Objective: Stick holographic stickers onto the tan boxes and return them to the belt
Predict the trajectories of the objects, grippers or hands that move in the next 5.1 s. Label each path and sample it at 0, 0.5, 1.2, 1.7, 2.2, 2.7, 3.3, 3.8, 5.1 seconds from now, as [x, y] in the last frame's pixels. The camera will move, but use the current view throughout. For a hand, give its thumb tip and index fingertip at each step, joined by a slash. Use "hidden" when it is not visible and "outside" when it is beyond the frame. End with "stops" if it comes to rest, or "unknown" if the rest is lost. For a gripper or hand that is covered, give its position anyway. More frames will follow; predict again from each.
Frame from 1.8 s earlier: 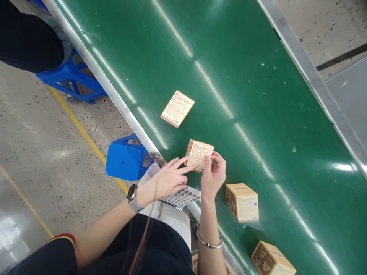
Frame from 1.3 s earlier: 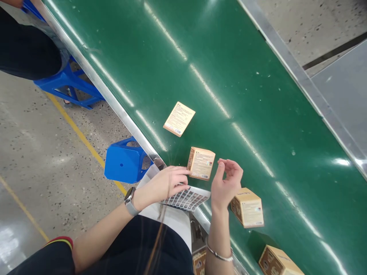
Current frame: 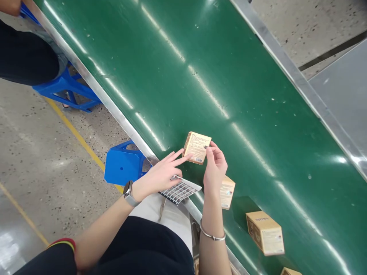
holographic sticker sheet: [181, 190] [185, 197] [183, 214] outside outside outside outside outside outside
left hand: [180, 178]/[178, 184] [184, 185]/[183, 193] [185, 196]/[184, 197] outside outside outside outside outside outside
right hand: [208, 148]/[207, 150] [212, 155]/[213, 156] [275, 242]/[272, 217] outside outside outside outside outside outside

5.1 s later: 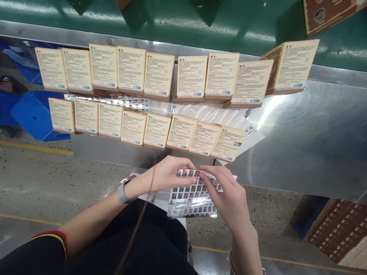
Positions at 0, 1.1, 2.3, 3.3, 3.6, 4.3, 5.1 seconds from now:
holographic sticker sheet: [193, 195] [192, 176] [173, 184] [173, 171] [171, 170] [153, 172] [158, 169]
left hand: [196, 180]/[195, 178] [185, 172]/[180, 177] [175, 165]/[175, 174] [169, 163]/[171, 171] [166, 163]/[168, 172] [157, 162]/[157, 169] [152, 165]/[162, 154]
right hand: [204, 177]/[197, 172] [216, 138]/[214, 142] [182, 166]/[176, 164] [191, 131]/[192, 137] [196, 129]/[204, 131] [161, 160]/[156, 161] [166, 133]/[171, 138]

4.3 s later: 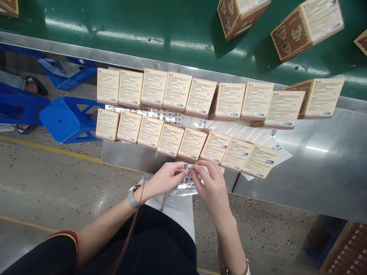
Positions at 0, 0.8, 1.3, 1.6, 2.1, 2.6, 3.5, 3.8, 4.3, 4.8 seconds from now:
holographic sticker sheet: [186, 182] [187, 179] [186, 179] [183, 178] [177, 200] [164, 182] [156, 176] [145, 169] [137, 185] [133, 193]
left hand: [190, 172]/[189, 178] [182, 175]/[190, 164] [181, 175]/[190, 164] [182, 173]/[185, 170] [180, 186]/[180, 187] [160, 178]/[163, 181] [153, 172]/[151, 179] [132, 153]/[134, 157] [141, 173]/[143, 177] [143, 175]/[143, 180]
right hand: [195, 170]/[190, 170] [202, 145]/[203, 149] [199, 143]/[201, 149] [206, 144]/[211, 145] [181, 181]/[177, 181] [179, 151]/[181, 151] [184, 139]/[192, 142] [165, 176]/[173, 163] [142, 177]/[144, 180] [146, 179]/[146, 182]

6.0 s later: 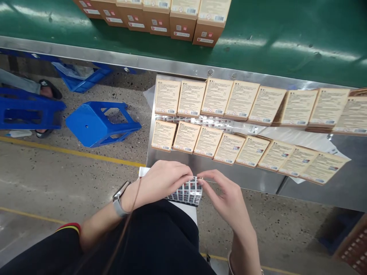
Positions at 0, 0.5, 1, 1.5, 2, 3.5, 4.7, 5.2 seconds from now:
holographic sticker sheet: [186, 192] [182, 181] [187, 177] [187, 177] [182, 182] [180, 172] [157, 182] [165, 169]
left hand: [191, 175]/[188, 182] [190, 168]/[187, 174] [189, 169]/[184, 177] [189, 169]/[183, 178] [192, 172]/[191, 171] [178, 168]/[173, 173] [169, 164]/[165, 170] [162, 167]/[155, 172]
right hand: [201, 180]/[198, 180] [210, 166]/[209, 167] [219, 140]/[216, 144] [217, 137]/[222, 140] [199, 169]/[196, 162] [194, 134]/[197, 139] [175, 164]/[170, 167] [172, 136]/[175, 139]

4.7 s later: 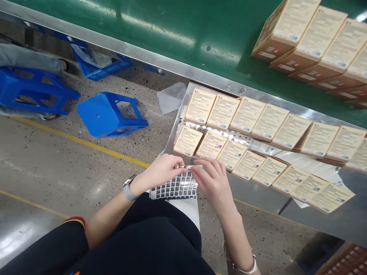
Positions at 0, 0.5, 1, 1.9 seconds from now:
holographic sticker sheet: [175, 185] [181, 173] [180, 173] [187, 159]
row of eight tan boxes: [259, 169] [259, 169] [259, 169] [244, 157]
left hand: [187, 169]/[182, 174] [177, 170]/[171, 175] [176, 170]/[169, 176] [189, 147]/[182, 145]
right hand: [196, 170]/[190, 172] [196, 143]/[196, 146] [195, 140]/[197, 145] [317, 185]/[322, 184]

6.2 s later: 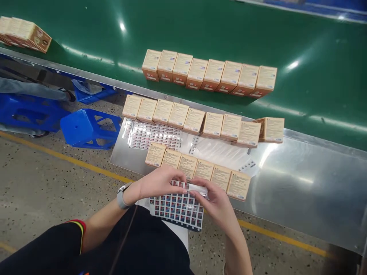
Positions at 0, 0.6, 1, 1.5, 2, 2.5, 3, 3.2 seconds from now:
holographic sticker sheet: [178, 206] [185, 210] [215, 220] [223, 210] [224, 211] [219, 221] [209, 212] [214, 211]
left hand: [187, 194]/[184, 192] [196, 199]/[194, 202] [209, 213]/[205, 214] [215, 203]/[213, 206] [217, 205]/[215, 208] [223, 210]/[218, 206] [216, 200]/[213, 203] [212, 204]/[210, 205]
right hand: [190, 190]/[188, 184] [204, 198]/[200, 198] [252, 193]/[250, 196] [248, 186]/[245, 188] [247, 182]/[257, 184] [232, 209]/[226, 197] [223, 203]/[218, 201] [237, 192]/[235, 191]

